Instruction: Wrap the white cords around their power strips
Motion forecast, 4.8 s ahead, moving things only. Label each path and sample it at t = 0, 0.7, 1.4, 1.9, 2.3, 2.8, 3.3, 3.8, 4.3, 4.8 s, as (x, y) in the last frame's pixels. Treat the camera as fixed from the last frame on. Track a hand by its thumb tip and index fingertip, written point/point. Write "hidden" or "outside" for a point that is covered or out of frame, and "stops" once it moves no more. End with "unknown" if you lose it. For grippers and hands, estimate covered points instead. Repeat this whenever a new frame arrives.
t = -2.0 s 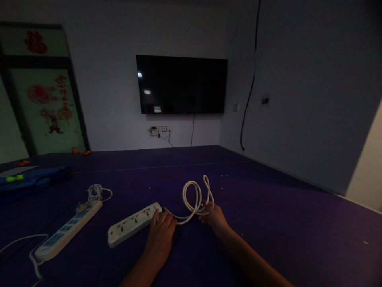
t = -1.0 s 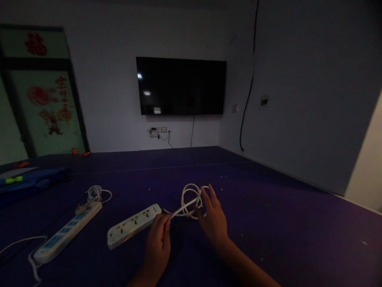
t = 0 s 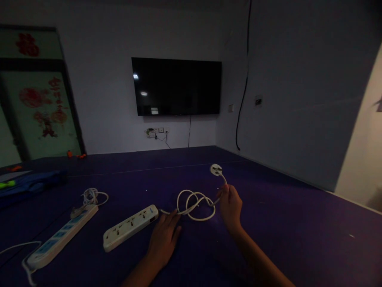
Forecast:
white power strip with white cord: (131, 227) (131, 227) (129, 224) (129, 224) (133, 224) (132, 224) (132, 225) (127, 241) stops
left hand: (180, 228)/(183, 217) (176, 227)/(181, 216) (160, 213)/(160, 222) (148, 210)/(149, 223) (163, 219)/(161, 229) (165, 222)/(166, 227) (170, 224)/(170, 227) (182, 231)/(179, 218) (187, 240)/(192, 230) (178, 231)/(178, 242)
right hand: (226, 186)/(220, 193) (248, 192)/(245, 192) (253, 195)/(258, 193) unknown

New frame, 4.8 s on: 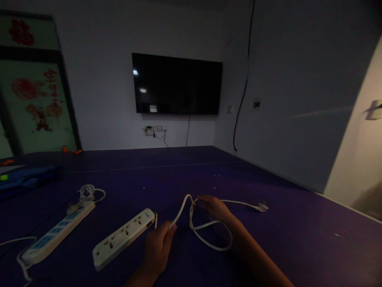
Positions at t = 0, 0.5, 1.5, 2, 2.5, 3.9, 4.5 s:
left hand: (175, 229)/(175, 239) (164, 222)/(166, 229) (136, 209)/(141, 222) (123, 206)/(128, 217) (123, 205)/(126, 216) (169, 231)/(185, 217) (159, 218)/(168, 211)
right hand: (205, 207)/(197, 199) (192, 211)/(183, 201) (199, 199)/(195, 198) (235, 189)/(232, 188) (253, 194)/(246, 192) (212, 191)/(208, 190) (222, 187)/(218, 186)

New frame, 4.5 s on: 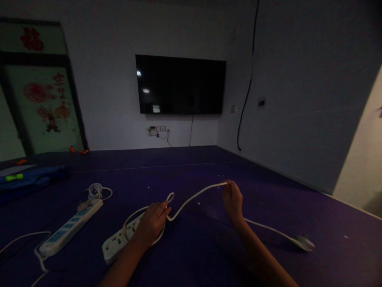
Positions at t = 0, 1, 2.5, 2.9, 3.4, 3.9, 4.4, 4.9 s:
left hand: (164, 216)/(173, 210) (185, 228)/(178, 238) (199, 259)/(189, 258) (198, 258)/(189, 258) (196, 250)/(188, 251) (195, 248)/(192, 249) (195, 253)/(204, 248) (167, 218)/(167, 205)

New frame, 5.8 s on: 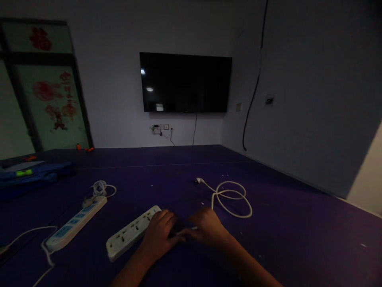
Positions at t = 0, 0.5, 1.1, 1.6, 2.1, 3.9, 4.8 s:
white power strip with white cord: (135, 232) (135, 230) (160, 216) (162, 210) (163, 207) (180, 217) (171, 207)
left hand: (185, 239)/(179, 222) (154, 223)/(145, 209) (161, 223)/(156, 219) (164, 213)/(163, 214) (168, 220)/(157, 210) (178, 236)/(173, 214) (164, 222)/(161, 202)
right hand: (183, 234)/(191, 227) (193, 212)/(202, 216) (213, 194)/(215, 207) (198, 207)/(194, 207) (189, 219)/(189, 219) (198, 214)/(188, 207) (191, 215)/(191, 217)

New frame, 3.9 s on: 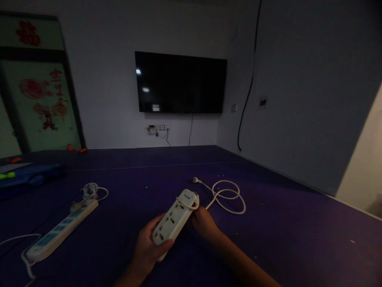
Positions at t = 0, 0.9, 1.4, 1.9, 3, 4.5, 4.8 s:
white power strip with white cord: (175, 219) (166, 209) (168, 209) (167, 218) (165, 221) (171, 214) (172, 214)
left hand: (172, 240)/(167, 216) (158, 225)/(155, 204) (156, 224)/(159, 204) (156, 235)/(161, 210) (152, 230)/(160, 206) (171, 215)/(173, 208) (171, 216)/(174, 210)
right hand: (193, 216)/(183, 208) (186, 217)/(186, 219) (184, 219)/(186, 222) (184, 229)/(180, 216) (183, 237)/(179, 219) (176, 230)/(182, 224) (180, 220)/(185, 223)

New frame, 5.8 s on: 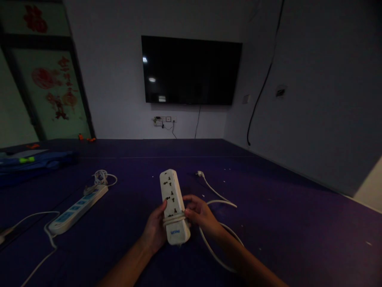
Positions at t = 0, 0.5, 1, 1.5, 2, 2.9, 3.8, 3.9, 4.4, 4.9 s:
left hand: (167, 200)/(180, 204) (170, 200)/(177, 200) (184, 214)/(181, 205) (179, 208)/(178, 204) (178, 209)/(182, 208) (172, 210)/(182, 210) (178, 207)/(178, 204) (178, 207)/(178, 205) (176, 205)/(182, 206) (171, 203)/(182, 204)
right hand: (185, 213)/(181, 203) (176, 221)/(173, 217) (179, 224)/(173, 214) (175, 227)/(175, 217) (179, 225)/(188, 220) (178, 225)/(176, 204) (174, 231)/(175, 200) (177, 229)/(178, 201) (187, 220)/(187, 219) (183, 219)/(182, 223)

